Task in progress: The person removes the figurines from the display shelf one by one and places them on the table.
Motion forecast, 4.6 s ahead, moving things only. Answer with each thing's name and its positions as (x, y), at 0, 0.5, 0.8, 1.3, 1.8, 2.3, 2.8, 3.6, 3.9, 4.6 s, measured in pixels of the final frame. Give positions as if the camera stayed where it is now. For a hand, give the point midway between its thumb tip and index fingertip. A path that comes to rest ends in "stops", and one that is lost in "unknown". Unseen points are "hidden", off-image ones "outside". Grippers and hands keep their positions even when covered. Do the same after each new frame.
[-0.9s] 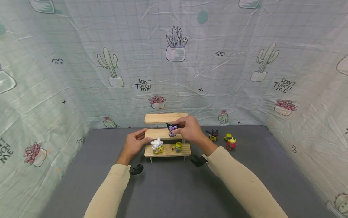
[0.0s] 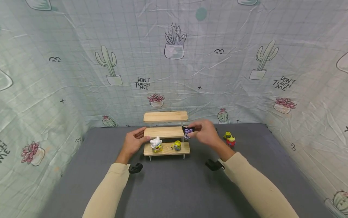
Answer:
black and purple figurine: (188, 132) (194, 133) (198, 133) (203, 135) (208, 135) (210, 136) (213, 137) (213, 139) stops
right hand: (186, 132) (193, 133) (196, 133) (202, 134) (207, 135) (210, 136) (211, 137) (212, 138) stops

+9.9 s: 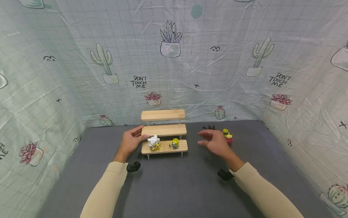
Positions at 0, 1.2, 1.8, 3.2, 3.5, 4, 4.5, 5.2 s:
small yellow and grey figurine: (175, 144) (175, 144) (175, 142) (191, 148) (196, 150) (201, 151) (209, 152) (218, 151)
right hand: (198, 139) (173, 143) (170, 143) (187, 148) (192, 149) (198, 150) (206, 150) (215, 150)

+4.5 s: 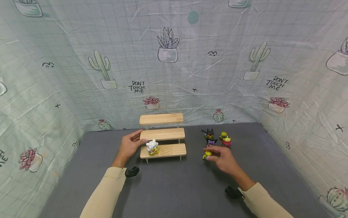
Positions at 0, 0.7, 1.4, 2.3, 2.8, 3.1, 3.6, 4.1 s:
small yellow and grey figurine: (208, 155) (216, 155) (221, 154) (224, 154) (226, 153) (227, 154) stops
right hand: (204, 154) (213, 153) (217, 153) (221, 152) (224, 152) stops

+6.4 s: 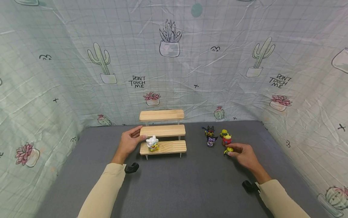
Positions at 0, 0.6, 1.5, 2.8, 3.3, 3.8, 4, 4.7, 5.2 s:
right hand: (226, 150) (225, 151) (226, 151) (220, 149) (208, 147) (195, 146) (189, 145) (175, 145) (164, 144)

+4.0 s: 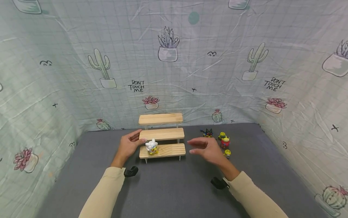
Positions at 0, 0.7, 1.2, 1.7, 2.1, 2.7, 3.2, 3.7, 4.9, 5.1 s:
white and yellow figurine: (152, 147) (152, 147) (152, 147) (152, 147) (152, 147) (152, 147) (152, 149) (158, 149) (172, 150) (174, 151)
right hand: (188, 148) (174, 148) (163, 147) (156, 143) (151, 143) (148, 147) (149, 148) (154, 148) (169, 150) (171, 151)

